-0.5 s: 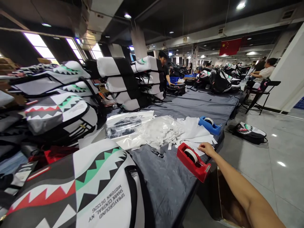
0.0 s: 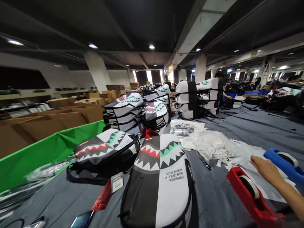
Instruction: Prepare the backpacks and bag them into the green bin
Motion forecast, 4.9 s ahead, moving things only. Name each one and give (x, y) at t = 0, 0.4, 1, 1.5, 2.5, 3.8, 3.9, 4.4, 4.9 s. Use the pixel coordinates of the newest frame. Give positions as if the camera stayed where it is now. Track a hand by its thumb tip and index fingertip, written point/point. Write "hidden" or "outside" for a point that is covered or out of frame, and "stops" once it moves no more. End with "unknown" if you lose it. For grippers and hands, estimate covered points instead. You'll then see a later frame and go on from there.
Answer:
white wrapping paper sheet: (254, 166) (227, 190) outside outside outside outside outside outside outside
right hand: (249, 160)/(252, 163) (206, 203)/(206, 206) outside outside outside outside stops

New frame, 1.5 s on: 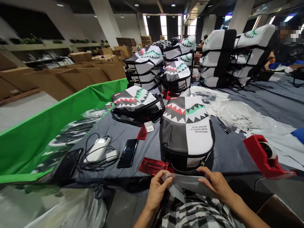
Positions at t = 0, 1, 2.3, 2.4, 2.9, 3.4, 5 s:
white wrapping paper sheet: (184, 184) (186, 174) (183, 175) (183, 174) (183, 173) (182, 172) hidden
left hand: (173, 176)/(171, 177) (176, 174)/(179, 170) (164, 164)/(165, 167) (164, 164)/(166, 165) (165, 162)/(167, 163) (164, 160)/(163, 161) (181, 155)/(176, 155)
right hand: (199, 177)/(197, 173) (198, 173)/(196, 168) stops

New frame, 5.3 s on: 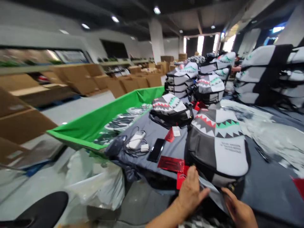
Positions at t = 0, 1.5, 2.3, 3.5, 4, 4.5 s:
white wrapping paper sheet: (212, 192) (223, 192) (215, 194) hidden hidden hidden
left hand: (209, 191)/(198, 172) (201, 190)/(213, 194) (200, 189)/(207, 190) unknown

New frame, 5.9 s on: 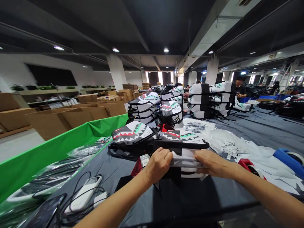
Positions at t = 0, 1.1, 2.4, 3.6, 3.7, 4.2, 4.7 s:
black and white shark-mouth backpack: (181, 152) (180, 155) (180, 165) (179, 160) (178, 161) (178, 161) (179, 164)
white wrapping paper sheet: (184, 161) (180, 180) (185, 204) (185, 201) (186, 203) (185, 210) (190, 211)
left hand: (168, 156)/(170, 162) (166, 180)/(168, 186) (179, 211)/(177, 214) (176, 206)/(173, 202) (177, 208)/(173, 202) (174, 218)/(173, 219) (176, 220)/(180, 219)
right hand: (198, 171)/(197, 165) (194, 180)/(192, 184) (192, 201)/(191, 205) (194, 192)/(192, 191) (195, 194)/(195, 192) (198, 202)/(198, 203) (207, 210)/(206, 213)

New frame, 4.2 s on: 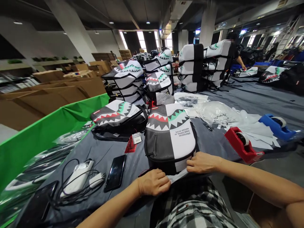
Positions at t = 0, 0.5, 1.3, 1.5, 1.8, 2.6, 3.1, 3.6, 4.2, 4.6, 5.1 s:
black and white shark-mouth backpack: (170, 136) (171, 139) (171, 138) (172, 134) (173, 135) (176, 131) (175, 130) (173, 131) (176, 130) stops
white wrapping paper sheet: (178, 175) (183, 176) (190, 169) (189, 160) (184, 169) (193, 161) (197, 153) stops
piece of clear tape: hidden hidden hidden hidden hidden hidden hidden (258, 149) (203, 167) (194, 164) (192, 162)
left hand: (168, 183)/(167, 184) (170, 184)/(174, 183) (187, 177)/(183, 180) (188, 174)/(185, 172) (173, 176)/(175, 173) (198, 148)/(196, 170) (197, 159)/(194, 162) (193, 161)/(192, 161) (197, 167)/(194, 163) (196, 161)/(193, 162) (192, 161)/(193, 161)
right hand: (190, 168)/(190, 168) (198, 172)/(197, 174) (196, 158)/(196, 160) (187, 173)/(185, 167) (189, 170)/(188, 167) (193, 158)/(193, 160) (257, 151)/(255, 151) (256, 150)/(261, 156) (205, 163)/(204, 169) (194, 164)/(193, 167) (190, 160)/(192, 162)

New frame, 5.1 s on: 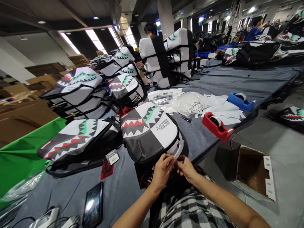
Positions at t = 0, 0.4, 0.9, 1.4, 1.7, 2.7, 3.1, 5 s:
black and white shark-mouth backpack: (150, 134) (150, 133) (150, 136) (151, 135) (152, 137) (153, 136) (156, 140) hidden
white wrapping paper sheet: (178, 151) (178, 150) (181, 151) (182, 152) (176, 159) (180, 153) (176, 167) hidden
left hand: (174, 160)/(176, 159) (174, 161)/(173, 156) (175, 165)/(180, 158) (177, 165)/(183, 157) (164, 169)/(167, 164) (161, 162)/(160, 168) (162, 171)/(156, 174) unknown
right hand: (173, 159)/(177, 159) (177, 157)/(182, 164) (187, 154)/(186, 150) (179, 149)/(182, 150) (180, 145)/(183, 150) (168, 167)/(163, 168) (184, 154)/(185, 151) (229, 116)/(230, 121)

